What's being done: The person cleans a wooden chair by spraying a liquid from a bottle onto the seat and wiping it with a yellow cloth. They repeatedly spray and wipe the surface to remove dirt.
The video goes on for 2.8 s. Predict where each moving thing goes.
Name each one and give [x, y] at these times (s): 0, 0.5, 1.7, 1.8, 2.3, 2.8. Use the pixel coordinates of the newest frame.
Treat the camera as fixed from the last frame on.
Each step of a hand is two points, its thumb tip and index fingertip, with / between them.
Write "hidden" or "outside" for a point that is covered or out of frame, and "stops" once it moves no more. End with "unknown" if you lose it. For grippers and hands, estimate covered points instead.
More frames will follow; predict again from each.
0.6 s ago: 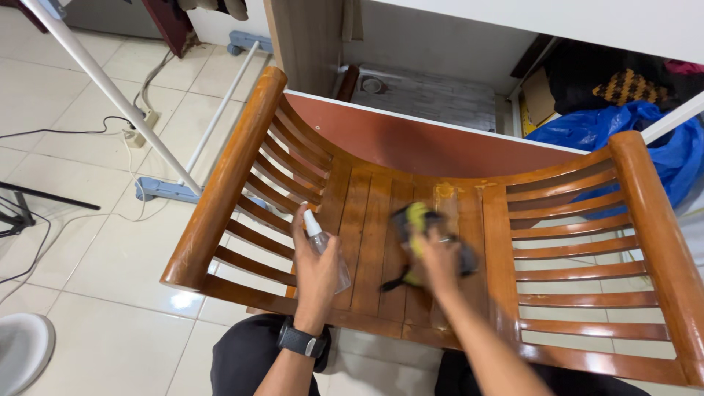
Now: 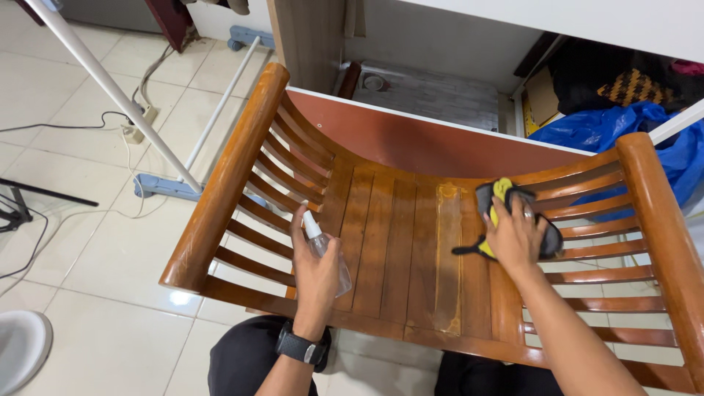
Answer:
yellow and gray cloth: [513, 222] [383, 260] [463, 278] [497, 249] [396, 302] [470, 269]
left hand: [334, 242]/[302, 205] [339, 238]/[308, 201] [338, 245]/[309, 206] [338, 242]/[308, 205] [332, 245]/[302, 208] [321, 244]/[288, 209]
right hand: [481, 218]/[489, 197] [374, 267]/[367, 242] [462, 279]/[460, 241] [470, 251]/[488, 221] [382, 310]/[394, 266] [453, 282]/[443, 243]

